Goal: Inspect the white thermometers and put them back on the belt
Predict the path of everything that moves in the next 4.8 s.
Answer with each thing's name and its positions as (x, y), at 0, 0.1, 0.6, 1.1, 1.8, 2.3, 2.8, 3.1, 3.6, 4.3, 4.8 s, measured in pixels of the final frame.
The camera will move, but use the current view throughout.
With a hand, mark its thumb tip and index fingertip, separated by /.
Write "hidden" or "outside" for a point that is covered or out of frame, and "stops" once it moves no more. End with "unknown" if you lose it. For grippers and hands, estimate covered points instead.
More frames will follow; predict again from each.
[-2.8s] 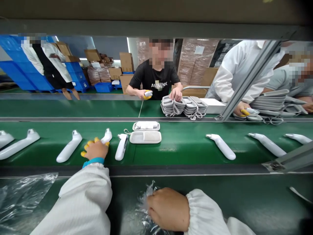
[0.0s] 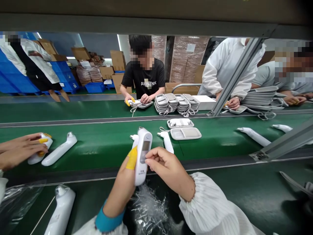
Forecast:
white ear thermometer: (143, 157) (146, 159) (146, 163) (143, 159) (125, 146) (176, 144) stops
white ear thermometer: (60, 150) (60, 150) (60, 150) (60, 150) (60, 150) (141, 157) (150, 162) (150, 163) (146, 160) (120, 148) (131, 149)
white ear thermometer: (61, 210) (61, 210) (61, 210) (61, 210) (61, 210) (61, 210) (61, 210) (61, 210) (61, 210) (61, 210) (94, 202)
left hand: (138, 149)/(142, 145) (143, 155)/(147, 150) (142, 159)/(143, 150) (138, 157)/(139, 148) (124, 141)/(117, 139) (134, 148)/(143, 152) (144, 158)/(148, 154) (144, 161)/(144, 153) (143, 159)/(143, 152) (124, 159)/(120, 154) (98, 187)/(99, 181)
right hand: (147, 161)/(147, 160) (147, 163)/(152, 163) (147, 167)/(153, 166) (148, 165)/(149, 167) (147, 203)/(150, 207) (147, 162)/(146, 162) (148, 167)/(155, 164) (144, 171)/(156, 164) (154, 164)/(154, 169) (151, 194)/(151, 199) (146, 183)/(145, 187)

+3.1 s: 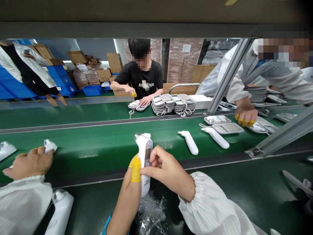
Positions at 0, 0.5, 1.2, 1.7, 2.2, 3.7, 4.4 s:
white ear thermometer: (145, 164) (141, 161) (118, 151) (129, 98) stops
white ear thermometer: (60, 213) (60, 213) (60, 213) (90, 207) (147, 166) (131, 146) (186, 138)
white ear thermometer: (48, 148) (48, 148) (48, 148) (48, 148) (48, 148) (48, 148) (132, 145)
left hand: (141, 162)/(142, 155) (140, 160)/(141, 153) (122, 162)/(119, 156) (97, 190)/(98, 184) (140, 154)/(144, 161) (143, 141)/(138, 136) (136, 146)/(129, 143)
right hand: (140, 172)/(153, 164) (150, 165)/(151, 170) (150, 195)/(150, 200) (144, 184)/(143, 188) (141, 172)/(150, 167) (155, 206)/(152, 202) (153, 208)/(152, 206)

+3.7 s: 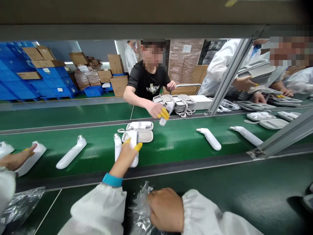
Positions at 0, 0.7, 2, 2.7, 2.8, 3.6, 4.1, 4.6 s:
white ear thermometer: (132, 147) (252, 132) stops
white ear thermometer: (117, 147) (132, 146) (142, 165) (143, 142) (146, 143) (221, 140) stops
white ear thermometer: (72, 153) (72, 153) (72, 153) (72, 153) (72, 153) (141, 164) (145, 162) (142, 157)
left hand: (144, 142)/(139, 137) (137, 147)/(130, 144) (137, 165)/(138, 154) (147, 148)/(144, 143) (150, 148)/(145, 142) (136, 159)/(141, 153) (139, 163)/(139, 153) (139, 161)/(139, 151)
right hand: (156, 207)/(153, 203) (154, 210)/(153, 207) (142, 169)/(151, 164) (155, 204)/(153, 201) (153, 212)/(152, 208) (141, 167)/(147, 166) (141, 170)/(152, 163) (150, 167)/(151, 170)

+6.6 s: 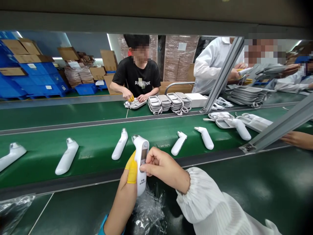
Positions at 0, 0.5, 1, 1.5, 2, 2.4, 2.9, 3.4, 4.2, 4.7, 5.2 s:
white ear thermometer: (141, 164) (139, 166) (122, 155) (137, 90) stops
white ear thermometer: (120, 144) (120, 144) (120, 144) (149, 139) (130, 161) (134, 165) (132, 167) (111, 154) (172, 141) stops
white ear thermometer: (67, 157) (67, 157) (67, 157) (67, 157) (67, 157) (67, 157) (67, 157) (67, 157) (150, 142) (131, 164) (133, 167)
left hand: (137, 163)/(137, 153) (134, 163)/(134, 153) (120, 152)/(120, 145) (149, 139)/(140, 133) (127, 153)/(135, 153) (132, 162)/(135, 155) (131, 163)/(134, 157) (112, 153)/(115, 148) (156, 143)/(152, 142) (125, 158)/(133, 152) (129, 164)/(132, 154)
right hand: (140, 169)/(148, 165) (139, 167)/(147, 164) (157, 165)/(156, 167) (148, 211)/(148, 206) (141, 165)/(140, 165) (134, 169)/(144, 163) (136, 168)/(143, 165) (156, 165)/(155, 168) (144, 216)/(146, 212) (132, 167)/(137, 165) (132, 171)/(139, 167)

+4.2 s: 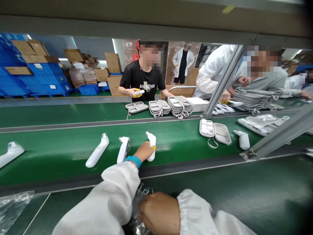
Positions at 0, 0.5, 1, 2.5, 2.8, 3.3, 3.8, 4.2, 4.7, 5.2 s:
white ear thermometer: (151, 145) (131, 167) (133, 170) (111, 152) stops
white ear thermometer: (98, 151) (98, 151) (98, 151) (148, 145) (128, 161) (133, 173) (132, 172) (131, 167) (129, 145) (139, 146)
white ear thermometer: (10, 155) (10, 155) (10, 155) (10, 155) (10, 155) (10, 155) (10, 155) (10, 155) (10, 155) (126, 161)
left hand: (157, 146)/(153, 145) (126, 161)/(134, 155) (130, 167)/(133, 156) (153, 144)/(149, 144) (127, 151)/(132, 149) (130, 166)/(133, 157) (128, 165)/(131, 156) (128, 165)/(129, 154) (131, 146)/(123, 140) (121, 152)/(131, 151)
right hand: (142, 221)/(144, 218) (132, 170)/(137, 168) (132, 174)/(139, 170) (146, 215)/(146, 211) (142, 177)/(140, 180) (131, 178)/(141, 170) (130, 176)/(141, 168) (142, 167)/(142, 172) (142, 219)/(142, 215) (137, 167)/(137, 167)

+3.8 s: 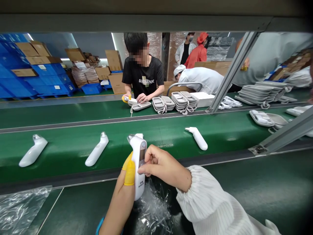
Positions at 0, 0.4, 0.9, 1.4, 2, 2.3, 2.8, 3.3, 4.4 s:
white ear thermometer: (139, 166) (138, 162) (134, 142) (144, 142) stops
white ear thermometer: (97, 149) (97, 149) (97, 149) (133, 156) (141, 162) (142, 161) (139, 156) (125, 149) (125, 149)
white ear thermometer: (33, 151) (33, 151) (33, 151) (33, 151) (33, 151) (33, 151) (33, 151) (33, 151) (139, 161)
left hand: (135, 161)/(137, 152) (134, 161)/(134, 150) (135, 142)/(128, 136) (128, 148)/(137, 146) (138, 160)/(139, 150) (138, 159)/(139, 149) (133, 155)/(132, 145) (122, 141)/(113, 139) (135, 160)/(136, 150)
right hand: (137, 171)/(148, 163) (149, 162)/(148, 167) (150, 211)/(149, 207) (144, 162)/(144, 162) (142, 163)/(148, 162) (139, 166)/(151, 161) (155, 156)/(154, 160) (151, 209)/(151, 208) (140, 164)/(147, 159)

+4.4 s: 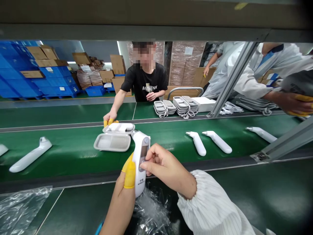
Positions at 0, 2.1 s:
white ear thermometer: (141, 163) (115, 151)
right hand: (141, 167)/(149, 162) (139, 167)/(136, 165)

